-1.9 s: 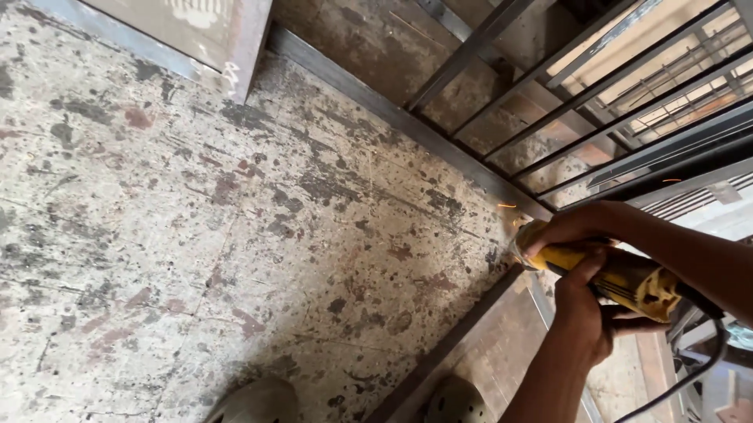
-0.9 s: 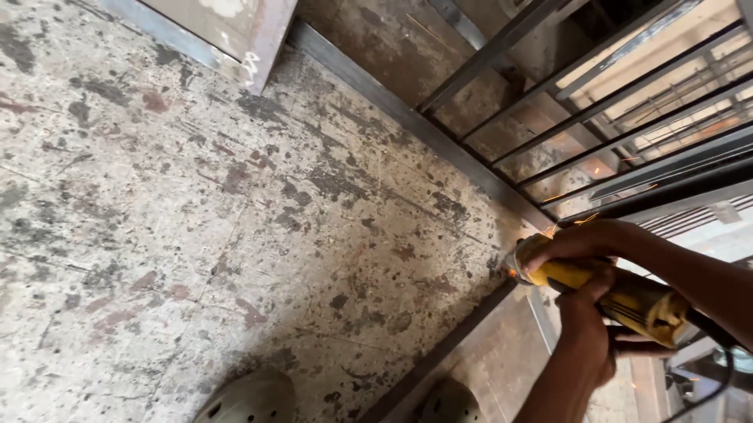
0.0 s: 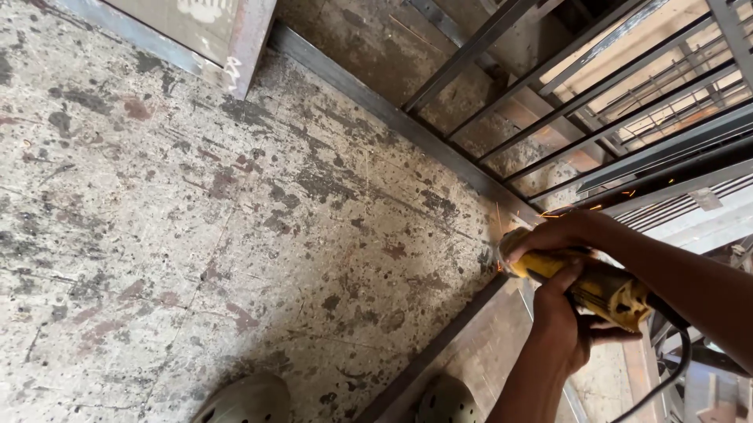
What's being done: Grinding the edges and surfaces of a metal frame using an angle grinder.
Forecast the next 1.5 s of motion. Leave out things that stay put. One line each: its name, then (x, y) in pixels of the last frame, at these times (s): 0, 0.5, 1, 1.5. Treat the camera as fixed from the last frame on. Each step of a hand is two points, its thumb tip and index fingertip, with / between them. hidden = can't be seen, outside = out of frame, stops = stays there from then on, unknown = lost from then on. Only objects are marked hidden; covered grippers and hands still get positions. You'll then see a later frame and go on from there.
yellow angle grinder: (571, 277) (578, 334) (550, 344) (558, 375)
left hand: (573, 262)/(604, 271) (629, 394)/(588, 343) (583, 415)/(535, 349) outside/(548, 383)
right hand: (510, 259)/(527, 271) (556, 322)/(555, 319) (537, 331)/(546, 325) (540, 361)/(545, 353)

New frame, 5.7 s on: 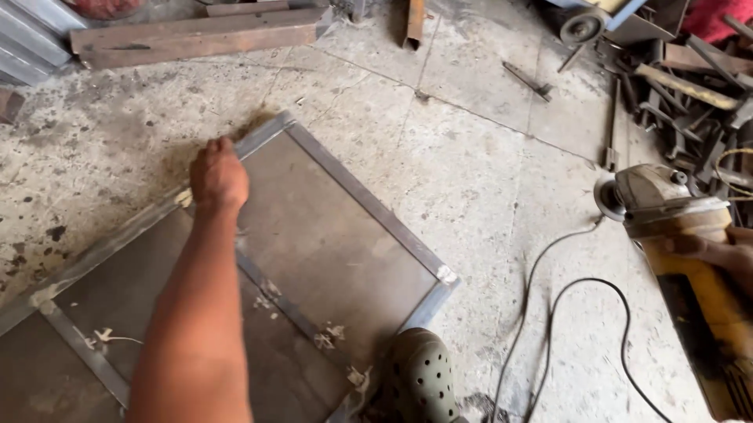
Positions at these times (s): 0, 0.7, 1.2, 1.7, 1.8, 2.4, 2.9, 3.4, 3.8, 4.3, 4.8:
yellow angle grinder: hidden (652, 290) (612, 272) (568, 252) (543, 257) (494, 246) (494, 242) (490, 243) (493, 246) stops
steel-framed sheet metal panel: (188, 335) (140, 352) (137, 305) (157, 323) (157, 322) (147, 337) (148, 333) stops
left hand: (224, 153)/(221, 142) (167, 164)/(165, 150) (177, 123)/(165, 116) (200, 150)/(190, 134) (197, 152)/(189, 130) (193, 158)/(181, 127) (188, 159)/(182, 127) stops

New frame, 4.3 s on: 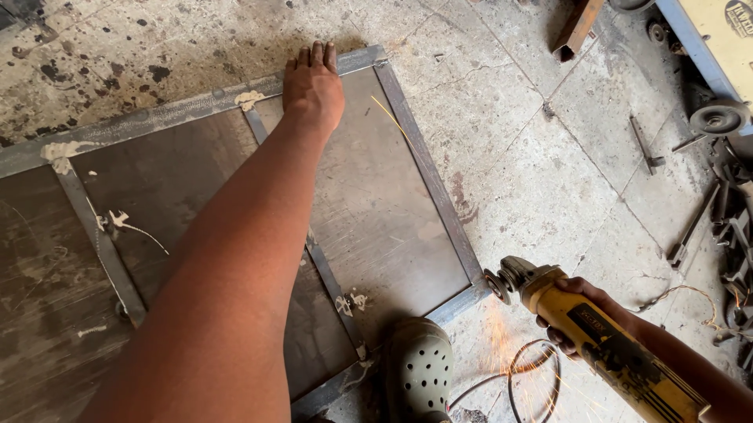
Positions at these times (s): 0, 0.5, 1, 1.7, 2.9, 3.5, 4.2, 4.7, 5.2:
right hand: (558, 277)/(542, 324) (562, 281)/(546, 328) (562, 280)/(544, 327) (562, 280)/(545, 325) (568, 291)/(553, 338) (569, 291)/(550, 339) (568, 287)/(549, 331) (569, 280)/(548, 315) (564, 286)/(550, 325)

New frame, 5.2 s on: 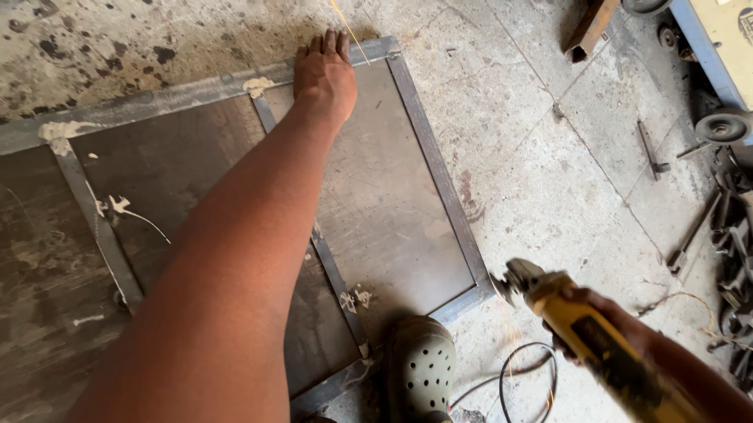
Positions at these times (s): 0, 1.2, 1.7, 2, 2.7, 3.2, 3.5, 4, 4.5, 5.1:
yellow angle grinder: (592, 338) hidden hidden hidden (473, 113) (462, 102) (461, 98) (461, 90) (458, 107) (461, 106)
steel-framed sheet metal panel: (214, 227) (256, 210) stops
left hand: (335, 77)/(342, 27) outside outside (264, 361)/(180, 371) (519, 172)/(464, 128) (490, 155)/(447, 127) (492, 154)/(451, 130) (491, 151)/(454, 127) (487, 155)/(451, 137) (488, 149)/(447, 140)

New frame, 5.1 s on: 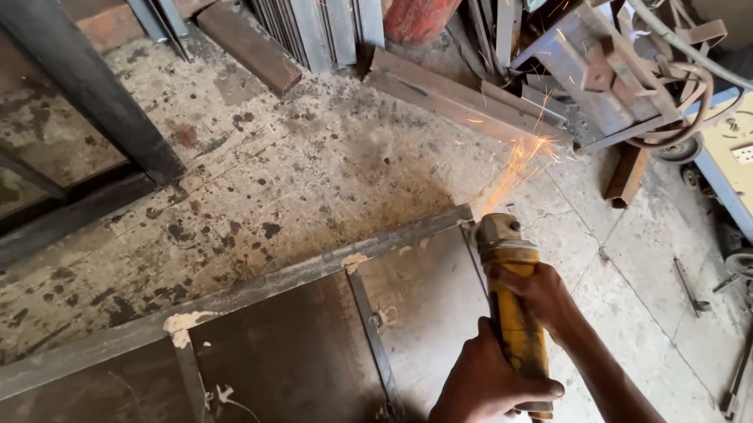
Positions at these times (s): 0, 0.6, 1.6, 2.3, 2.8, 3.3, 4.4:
yellow angle grinder: (515, 305) (514, 300) (510, 300) (526, 302) (518, 294) (519, 298) (542, 276)
left hand: (556, 387)/(503, 340) (550, 386)/(499, 337) (553, 381)/(499, 336) (567, 385)/(508, 338) (558, 383)/(507, 333) (553, 393)/(511, 327) (599, 348)/(543, 296)
right hand: (492, 275)/(495, 282) (501, 266)/(497, 269) (494, 262)/(495, 272) (510, 258)/(506, 267) (504, 262)/(496, 253) (520, 280)/(492, 258) (510, 269)/(528, 252)

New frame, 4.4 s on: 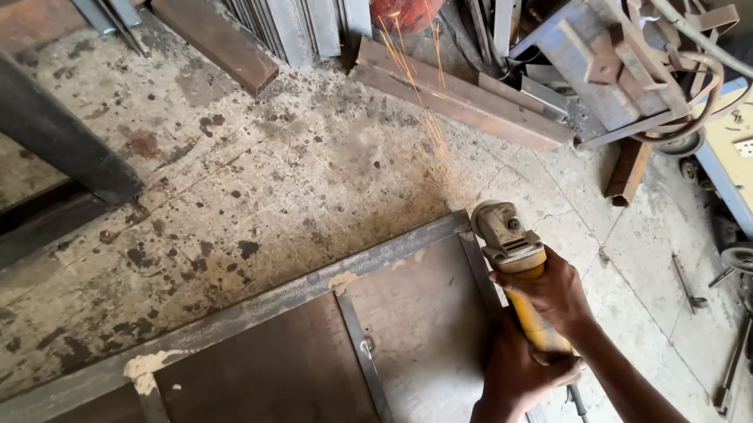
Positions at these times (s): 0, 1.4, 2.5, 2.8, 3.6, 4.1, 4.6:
yellow angle grinder: (526, 288) (521, 286) (518, 290) (517, 293) (511, 291) (519, 294) (511, 293)
left hand: (582, 366)/(526, 308) (575, 359)/(521, 310) (572, 368)/(521, 315) (570, 372)/(516, 314) (567, 372)/(508, 303) (568, 377)/(516, 321) (559, 373)/(512, 311)
right hand: (493, 281)/(512, 261) (492, 275)/(501, 251) (490, 286)/(498, 260) (491, 289)/(501, 265) (485, 284)/(491, 260) (488, 279)/(494, 264) (483, 280)/(487, 265)

